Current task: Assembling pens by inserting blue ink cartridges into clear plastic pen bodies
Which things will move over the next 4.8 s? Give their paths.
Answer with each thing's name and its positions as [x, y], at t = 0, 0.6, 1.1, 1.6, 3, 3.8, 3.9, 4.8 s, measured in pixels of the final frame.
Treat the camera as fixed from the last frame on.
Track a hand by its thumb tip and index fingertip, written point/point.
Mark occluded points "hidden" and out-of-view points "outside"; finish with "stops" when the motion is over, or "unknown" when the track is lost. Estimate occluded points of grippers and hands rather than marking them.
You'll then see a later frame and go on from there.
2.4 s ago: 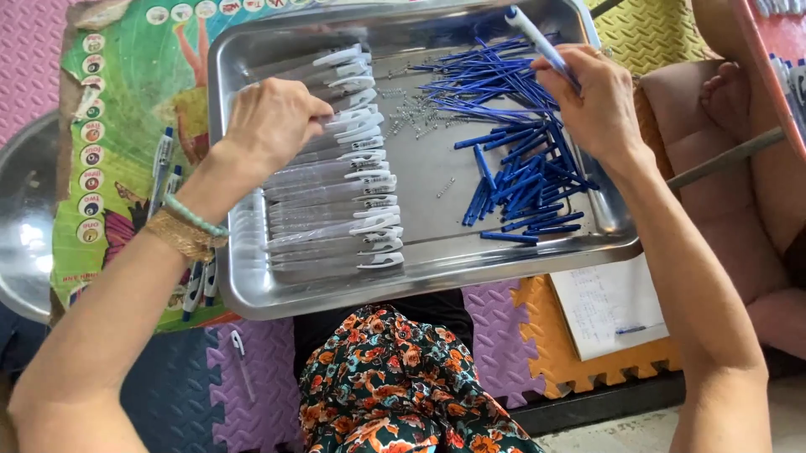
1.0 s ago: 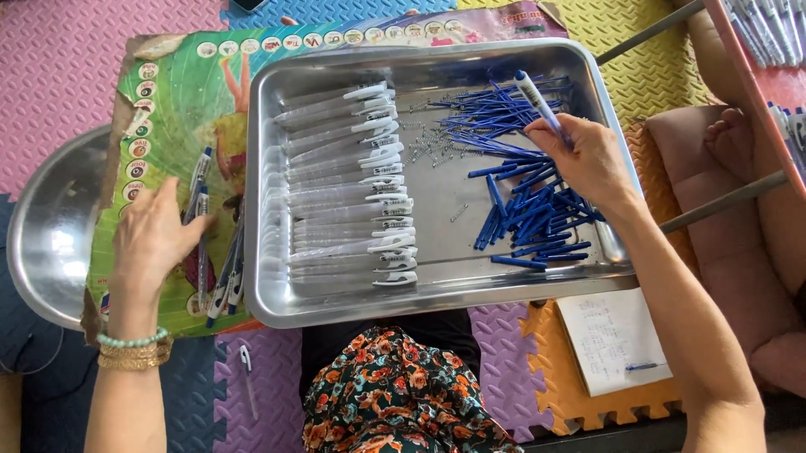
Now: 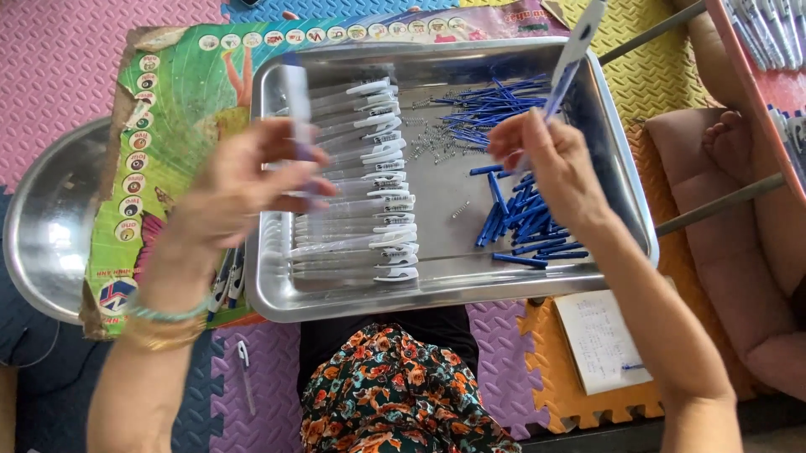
white and blue click pen: [563, 76] [552, 150] [545, 157] [544, 156] [633, 119] [602, 62] [581, 66] [625, 77]
clear pen with white clip: [301, 132] [419, 181] [422, 185] [426, 191] [403, 265] [375, 108] [389, 99] [335, 119]
left hand: [312, 167]/[317, 143] [420, 191]/[436, 158] [427, 193]/[443, 159] [437, 197]/[442, 156] [419, 264]/[452, 202] [386, 114]/[391, 110] [403, 114]/[403, 102] [382, 151]/[376, 104]
right hand: [529, 116]/[495, 146] [450, 167]/[455, 155] [450, 172]/[452, 160] [448, 169]/[451, 163] [588, 143]/[586, 183] [570, 83]/[558, 95] [560, 81]/[552, 95] [595, 100]/[585, 93]

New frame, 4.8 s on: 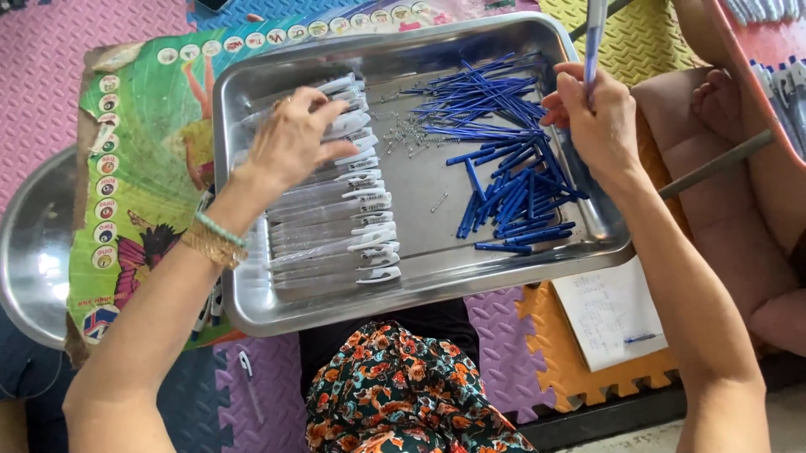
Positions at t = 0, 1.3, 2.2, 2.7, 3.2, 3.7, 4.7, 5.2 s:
white and blue click pen: [592, 50] [544, 81] [563, 118] [518, 141] [517, 146] [503, 187] [623, 61] [617, 109]
clear pen with white clip: hidden [205, 139] [405, 179] [400, 184] [404, 186] [408, 197] [381, 203] [359, 183]
left hand: [355, 151]/[344, 103] [229, 173]/[231, 146] [410, 171]/[415, 126] [405, 183]/[424, 150] [412, 187]/[427, 149] [417, 193]/[427, 162] [406, 215]/[426, 189] [393, 197]/[391, 171]
right hand: [564, 77]/[554, 71] [504, 120]/[492, 125] [475, 124]/[452, 164] [427, 160]/[431, 153] [423, 163]/[424, 153] [419, 178]/[426, 177] [566, 110]/[537, 140] [582, 135]/[571, 185]

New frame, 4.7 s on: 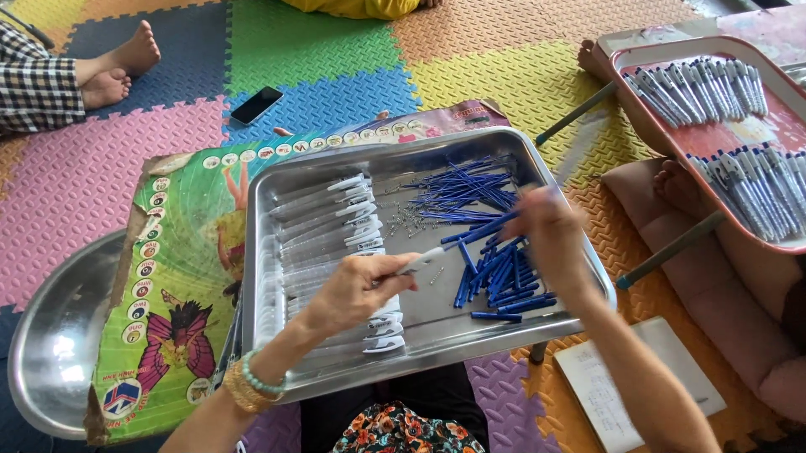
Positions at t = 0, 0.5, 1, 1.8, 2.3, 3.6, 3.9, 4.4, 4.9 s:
white and blue click pen: [569, 164] [576, 196] [543, 212] [523, 151] [525, 167] [519, 175] [514, 166] [439, 191] [473, 183]
clear pen with white clip: [390, 274] [371, 259] [389, 246] [365, 223] hidden hidden hidden hidden hidden
clear pen with white clip: hidden hidden hidden hidden hidden [216, 323] [205, 269] [349, 253] [385, 277]
left hand: [412, 284]/[428, 262] [400, 270]/[398, 249] [419, 254]/[415, 251] [383, 227]/[391, 214] [258, 247]/[260, 222] [214, 296]/[220, 287] [191, 258]/[184, 238] [326, 271]/[320, 248] [389, 281]/[406, 256]
right hand: [534, 198]/[515, 220] [552, 216]/[550, 257] [544, 233]/[547, 229] [511, 176]/[505, 175] [513, 188]/[507, 179] [505, 195]/[500, 200] [497, 195]/[489, 206] [430, 234]/[418, 244] [455, 194]/[431, 201]

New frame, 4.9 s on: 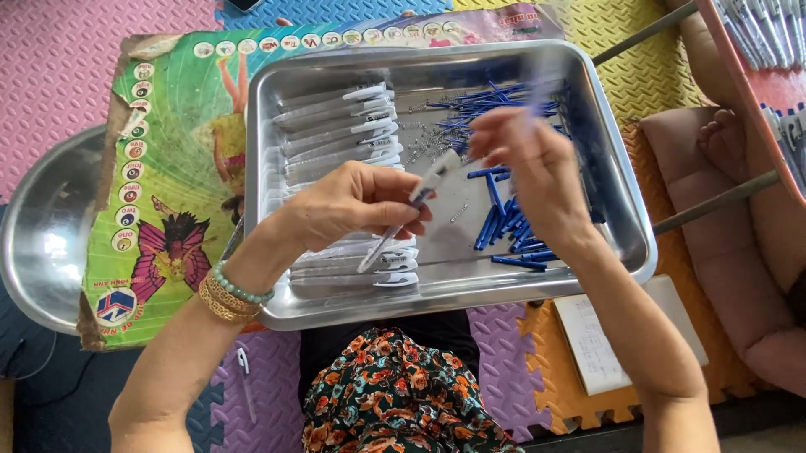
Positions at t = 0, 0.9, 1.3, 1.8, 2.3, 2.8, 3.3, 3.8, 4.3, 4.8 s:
white and blue click pen: [536, 107] [534, 168] [497, 250] [529, 140] [655, 67] [531, 129] [508, 124] [557, 99] [559, 84] [537, 98]
clear pen with white clip: [408, 211] [415, 198] [418, 205] [418, 233] [407, 267] [420, 169] [398, 133] [387, 118] [388, 84] hidden
blue plastic plunger: hidden [426, 127] [429, 130] [490, 123] [554, 116] hidden hidden hidden hidden hidden
left hand: [413, 217]/[434, 190] [422, 207]/[434, 169] [430, 203]/[435, 169] [433, 233]/[454, 197] [421, 265]/[456, 194] [421, 173]/[437, 170] [405, 140]/[423, 153] [401, 126]/[418, 111] [414, 111]/[405, 97] [343, 150]/[351, 132]
right hand: [512, 119]/[476, 126] [441, 183]/[443, 172] [427, 197]/[427, 196] [470, 170]/[456, 162] [593, 91]/[571, 108] [503, 153]/[474, 153] [485, 160]/[471, 161] [530, 142]/[529, 149] [550, 116]/[547, 119] [544, 121]/[537, 109]

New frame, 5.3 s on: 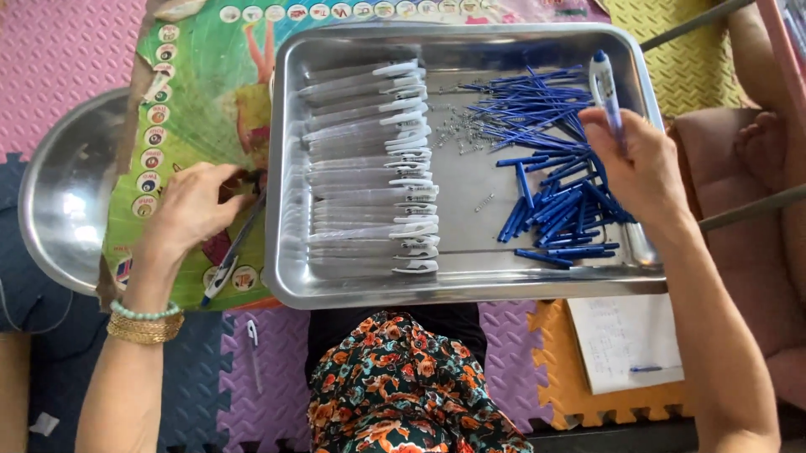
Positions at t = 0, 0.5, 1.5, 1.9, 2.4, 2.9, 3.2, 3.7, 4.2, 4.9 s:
white and blue click pen: [609, 103] [626, 107] [472, 97] [569, 97] [547, 153] [539, 156] [494, 281] [542, 103] [605, 137] [591, 94]
clear pen with white clip: [234, 249] [197, 205] [432, 197] [414, 194] [418, 197] [421, 200] [423, 201] [438, 221] [420, 216] [434, 69]
left hand: [246, 201]/[242, 169] [200, 202]/[199, 186] [445, 214]/[426, 163] [419, 205]/[420, 167] [423, 206]/[433, 164] [427, 207]/[434, 167] [436, 204]/[441, 169] [453, 222]/[471, 190] [434, 221]/[471, 187] [456, 101]/[441, 88]
right hand: [591, 129]/[580, 120] [594, 135]/[577, 129] [446, 163]/[431, 158] [528, 114]/[483, 138] [454, 177]/[463, 166] [445, 179]/[455, 171] [433, 197]/[432, 201] [487, 148]/[483, 158] [591, 174]/[598, 202] [550, 138]/[535, 140]

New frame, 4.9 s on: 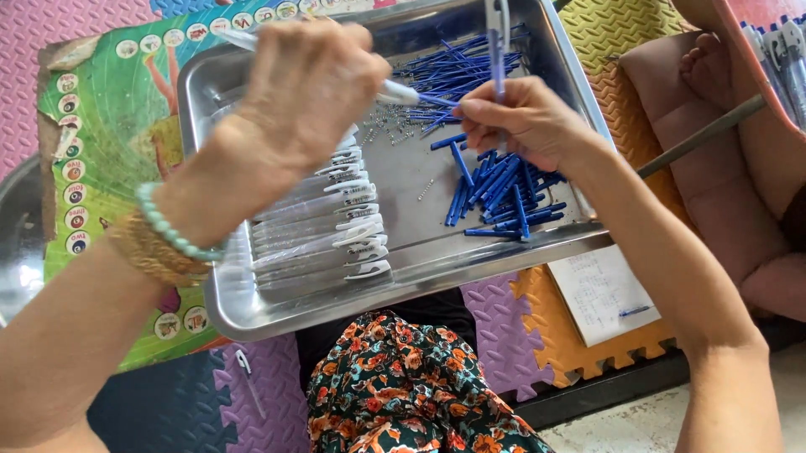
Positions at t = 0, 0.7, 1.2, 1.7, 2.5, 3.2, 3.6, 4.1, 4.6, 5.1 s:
white and blue click pen: [497, 57] [480, 79] [511, 49] [544, 71] [545, 77] [584, 101] [483, 157] [481, 167] [484, 175] [498, 143]
clear pen with white clip: [321, 65] [285, 148] hidden hidden hidden hidden hidden hidden hidden hidden
clear pen with white clip: hidden hidden hidden hidden [143, 190] [171, 170] [349, 205] [357, 208] [365, 203] [373, 220]
clear pen with white clip: hidden hidden hidden hidden [178, 179] [170, 195] [164, 209] stops
left hand: [364, 92]/[343, 81] [324, 194]/[319, 134] [401, 134]/[377, 129] [217, 245]/[184, 180] [147, 204]/[147, 212] [218, 176]/[212, 158] [351, 213]/[374, 162] [354, 210]/[377, 167] [370, 209]/[376, 164] [381, 221]/[400, 180]
right hand: [469, 110]/[456, 115] [477, 102]/[484, 97] [506, 72]/[511, 72] [529, 82]/[525, 69] [528, 94]/[534, 101] [530, 102]/[493, 136] [382, 177]/[389, 168] [388, 184]/[388, 169] [381, 184]/[385, 177] [434, 133]/[410, 117]

